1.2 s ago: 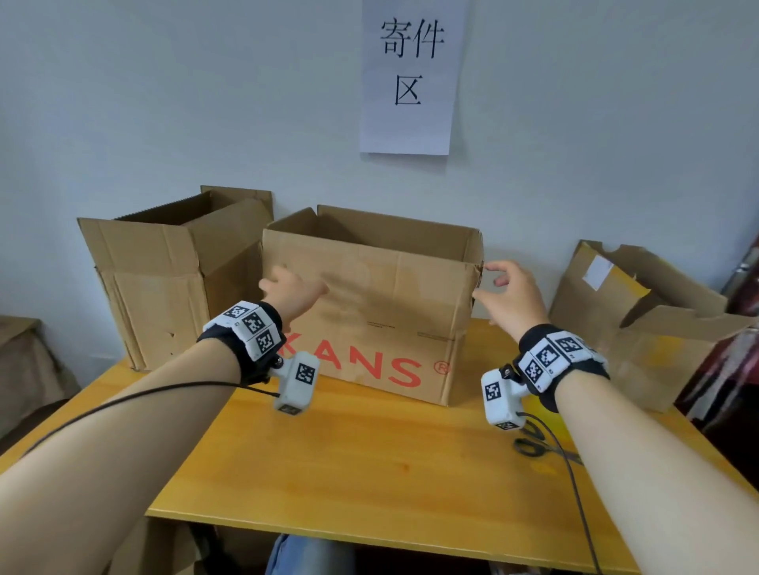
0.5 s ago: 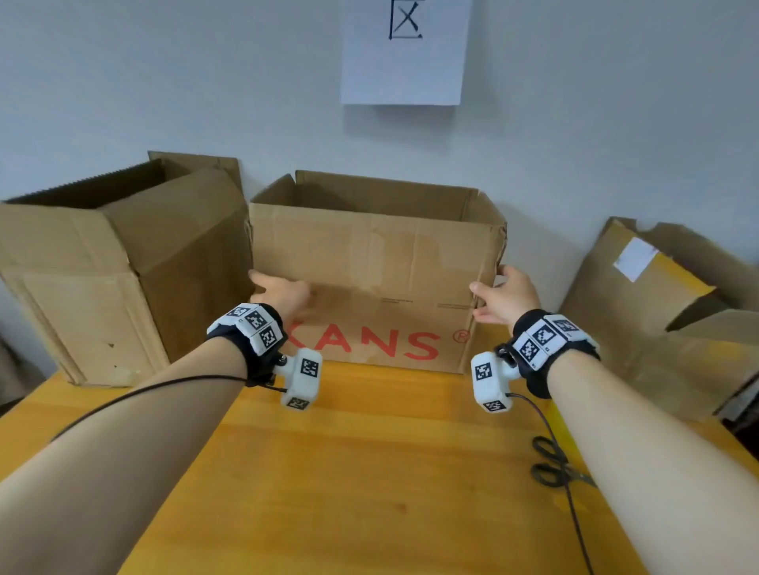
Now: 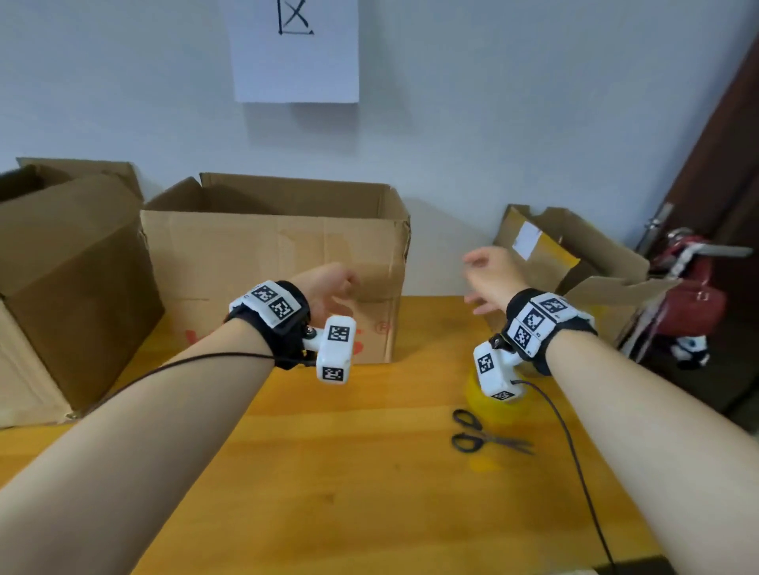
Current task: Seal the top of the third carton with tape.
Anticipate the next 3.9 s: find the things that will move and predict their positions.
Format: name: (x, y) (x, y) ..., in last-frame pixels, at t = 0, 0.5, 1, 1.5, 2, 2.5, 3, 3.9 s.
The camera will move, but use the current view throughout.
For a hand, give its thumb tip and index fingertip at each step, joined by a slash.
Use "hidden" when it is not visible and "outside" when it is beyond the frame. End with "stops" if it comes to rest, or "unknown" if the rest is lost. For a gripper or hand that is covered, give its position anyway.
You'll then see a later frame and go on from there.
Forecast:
small carton with yellow tape patches: (569, 279) (561, 282) (507, 282) (453, 292) (456, 297) stops
yellow tape roll: (495, 398) (495, 398) (495, 398) (495, 398) (495, 398) (456, 403) (461, 393) (449, 388)
black-handled scissors: (484, 436) (484, 436) (484, 436) (484, 436) (484, 436) (484, 436) (456, 457) (391, 399)
left hand: (361, 290)/(357, 301) (407, 263)/(406, 271) (376, 268)/(371, 272) (366, 299)/(366, 303) (409, 393)/(404, 396) (422, 446)/(416, 459) (450, 467)/(441, 464) (402, 426)/(392, 424)
right hand: (470, 270)/(461, 258) (559, 274)/(549, 279) (483, 262)/(482, 276) (445, 255)/(424, 253) (495, 403)/(482, 411) (442, 425)/(435, 405) (472, 420)/(454, 411) (449, 419)/(441, 400)

